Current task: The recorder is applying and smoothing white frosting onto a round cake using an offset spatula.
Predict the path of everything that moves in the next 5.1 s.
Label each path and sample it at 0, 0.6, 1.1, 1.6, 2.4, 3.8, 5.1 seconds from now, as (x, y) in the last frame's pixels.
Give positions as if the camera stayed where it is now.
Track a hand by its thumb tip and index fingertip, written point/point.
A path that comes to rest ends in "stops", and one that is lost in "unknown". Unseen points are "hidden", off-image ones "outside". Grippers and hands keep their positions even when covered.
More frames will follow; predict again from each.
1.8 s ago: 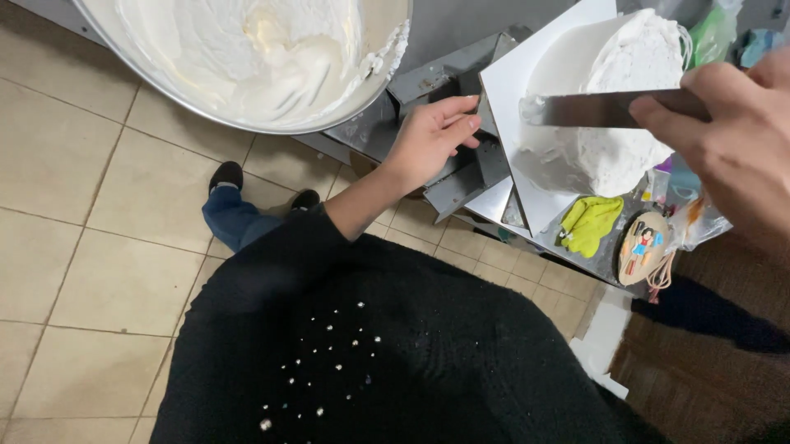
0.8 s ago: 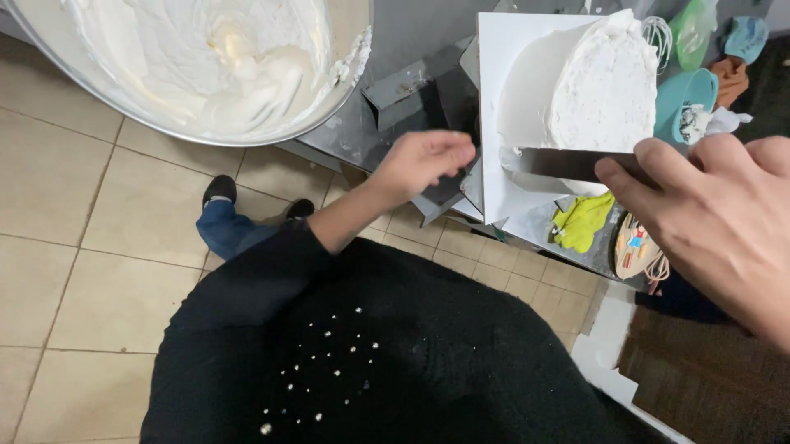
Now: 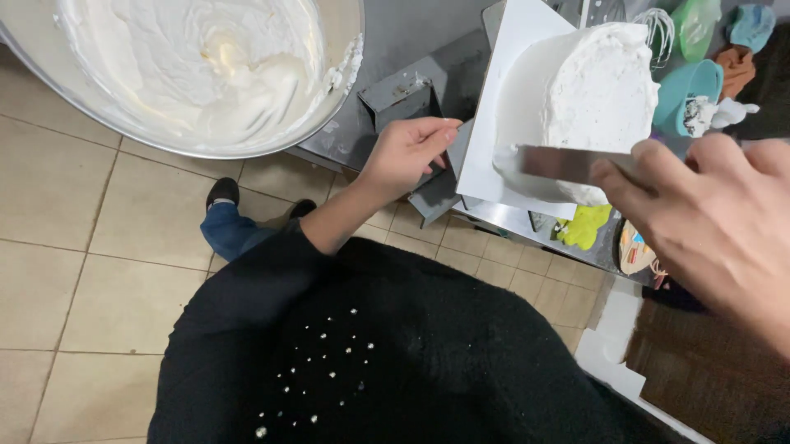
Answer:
long metal icing spatula with dark handle: (592, 166) (478, 112) (354, 53) (354, 69) (606, 156) (597, 69) (581, 153)
round white frosted cake on square board: (570, 111) (572, 108) (545, 162) (557, 147) (567, 117) (560, 108) (561, 130)
left hand: (450, 135)/(462, 128) (456, 129)/(466, 122) (466, 157)/(472, 136) (464, 163)/(471, 135) (450, 122)/(456, 122) (454, 131)/(460, 126) (471, 187)/(478, 186)

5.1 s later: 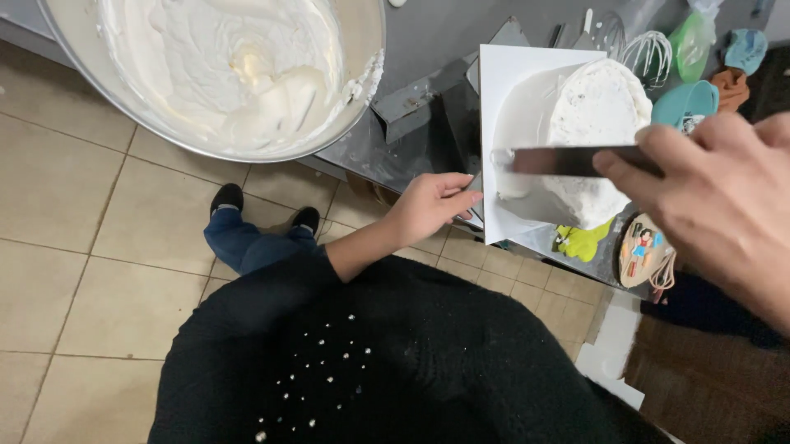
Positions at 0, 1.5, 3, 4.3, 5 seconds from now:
long metal icing spatula with dark handle: (590, 162) (576, 181) (572, 175) (635, 278) (671, 244)
round white frosted cake on square board: (568, 138) (550, 134) (552, 111) (539, 128) (549, 117)
gray metal cake turntable: (467, 148) (455, 171) (445, 158) (449, 195) (447, 148)
left hand: (477, 197)/(484, 196) (454, 156)/(465, 151) (450, 164)/(458, 140) (429, 102)/(436, 90) (472, 217)/(475, 217)
right hand: (648, 181)/(609, 151) (629, 203)/(591, 167) (627, 196)/(589, 161) (701, 345)/(658, 272) (726, 298)/(704, 242)

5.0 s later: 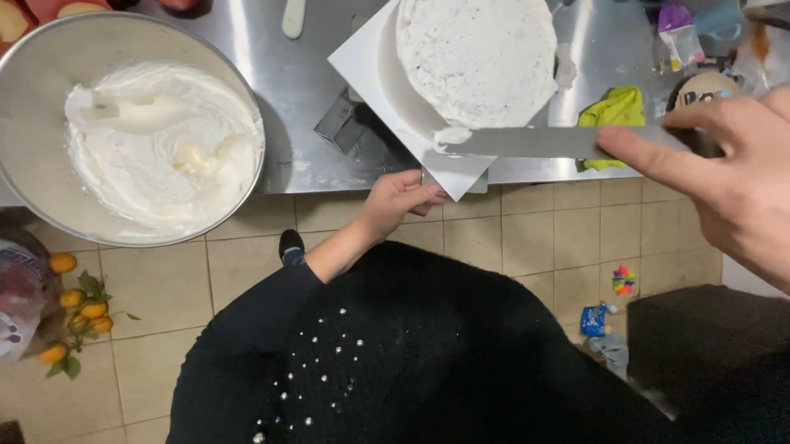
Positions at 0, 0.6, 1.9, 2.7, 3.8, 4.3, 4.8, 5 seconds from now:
long metal icing spatula with dark handle: (586, 143) (458, 4) outside (457, 19) (458, 78) (514, 136) (496, 116) (489, 108)
round white frosted cake on square board: (463, 64) (399, 86) (372, 84) (398, 96) (364, 107) (389, 108) (371, 105) (384, 98)
gray metal cake turntable: (383, 138) (331, 163) (314, 157) (321, 152) (299, 169) (327, 165) (308, 163) (323, 160)
left hand: (432, 189)/(442, 188) (380, 122)/(392, 114) (370, 113)/(395, 109) (414, 167)/(426, 163) (378, 137)/(393, 150) (365, 116)/(379, 110) (366, 113)/(380, 102) (363, 108)/(370, 94)
right hand: (679, 175)/(609, 128) outside outside (514, 33)/(489, 16) (493, 62)/(478, 48) (580, 149)/(533, 128) unknown

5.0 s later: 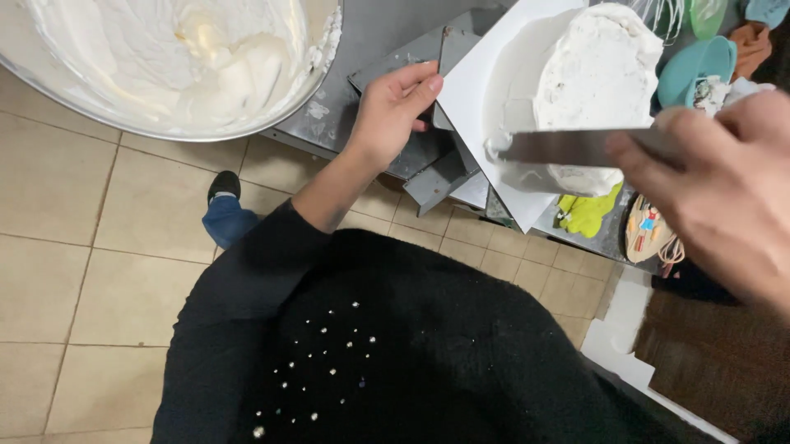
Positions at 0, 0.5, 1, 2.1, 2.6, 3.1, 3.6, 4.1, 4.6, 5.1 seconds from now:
long metal icing spatula with dark handle: (599, 148) (584, 150) hidden (342, 165) (275, 132) (254, 166) (540, 250) (557, 231) (560, 209) (562, 207)
round white frosted cake on square board: (565, 99) (560, 116) (575, 118) (535, 162) (535, 162) (535, 162) (535, 162) (596, 145) (637, 160) (606, 132)
gray metal cake turntable: (447, 138) (448, 149) (442, 130) (397, 126) (397, 126) (397, 126) (397, 126) (453, 218) (497, 223) (472, 211)
left hand: (436, 80)/(441, 66) (437, 77)/(442, 65) (427, 152)/(428, 132) (107, 175)/(92, 144) (109, 178)/outside (101, 174)/outside (202, 201)/(211, 193) (279, 95)/(306, 100) (315, 114)/(332, 132) (299, 120)/(315, 131)
right hand: (649, 161)/(631, 130) (644, 177)/(600, 137) (734, 72)/(714, 49) (422, 208)/(362, 150) (333, 169)/(293, 110) (289, 182)/(292, 167) (518, 301)/(523, 260) (560, 267)/(568, 239) (558, 253)/(570, 230) (551, 259)/(570, 239)

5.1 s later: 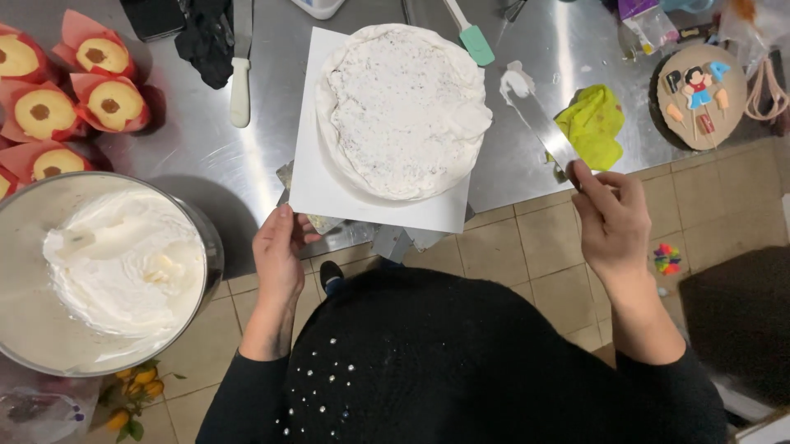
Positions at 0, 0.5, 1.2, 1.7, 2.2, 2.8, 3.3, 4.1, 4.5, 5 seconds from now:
long metal icing spatula with dark handle: (553, 138) (496, 115) (481, 85) (454, 77) (471, 120) (459, 126) (509, 38) (465, 68) (477, 171) (493, 91)
round white frosted cake on square board: (397, 118) (368, 128) (362, 128) (361, 135) (366, 138) (367, 110) (391, 127) (366, 121) (362, 122) (363, 128)
gray metal cake turntable: (364, 232) (341, 244) (327, 243) (323, 250) (328, 244) (305, 213) (303, 197) (314, 221) (314, 218) (312, 226)
left hand: (282, 210)/(303, 207) (292, 230)/(314, 225) (292, 231)/(312, 222) (289, 232)/(309, 223) (277, 215)/(298, 213) (260, 178)/(284, 182) (244, 147)/(276, 129) (277, 173)/(297, 178) (277, 171)/(297, 180) (275, 170)/(291, 180)
right hand: (577, 195)/(578, 167) (525, 177)/(516, 143) (521, 157)/(507, 121) (503, 127)/(486, 98) (526, 165)/(505, 138) (517, 147)/(494, 127) (563, 85)/(546, 56) (521, 96)/(501, 76) (531, 183)/(511, 163) (541, 133)/(525, 107)

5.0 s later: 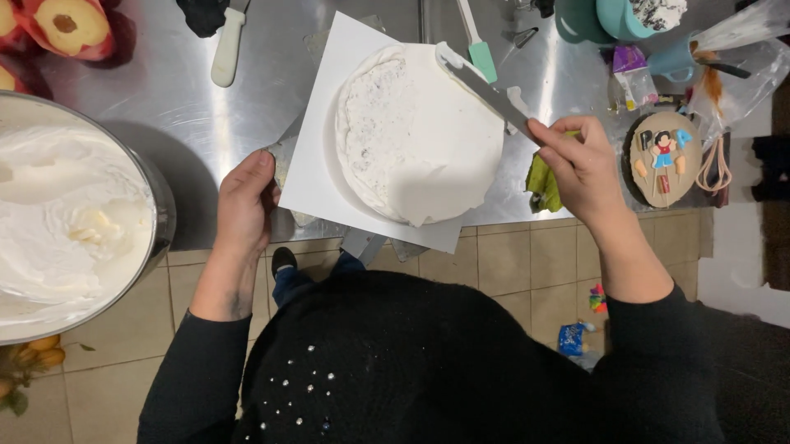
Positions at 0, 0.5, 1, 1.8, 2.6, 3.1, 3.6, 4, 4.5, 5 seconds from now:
long metal icing spatula with dark handle: (504, 106) (505, 93) (468, 86) (428, 235) (467, 188) (407, 211) (415, 194) (544, 132) (568, 140) (473, 73)
round white frosted cake on square board: (412, 136) (415, 138) (411, 133) (405, 153) (396, 141) (415, 130) (409, 125) (408, 119) (394, 129) (396, 128)
gray metal cake turntable: (331, 232) (325, 211) (317, 184) (304, 196) (286, 186) (287, 184) (292, 187) (293, 181) (278, 187) (267, 178)
left hand: (265, 154)/(281, 168) (250, 144)/(286, 158) (328, 227)/(350, 212) (301, 227)/(318, 211) (318, 242)/(331, 228) (311, 244)/(322, 214) (323, 258)/(338, 230) (314, 238)/(326, 215) (267, 205)/(286, 219) (254, 178)/(274, 184)
right hand: (544, 155)/(534, 128) (552, 150)/(540, 123) (514, 129)/(501, 102) (495, 254)/(458, 245) (504, 243)/(493, 220) (466, 264)/(432, 237) (471, 241)/(450, 212) (545, 184)/(557, 148) (558, 174)/(561, 134) (512, 128)/(504, 99)

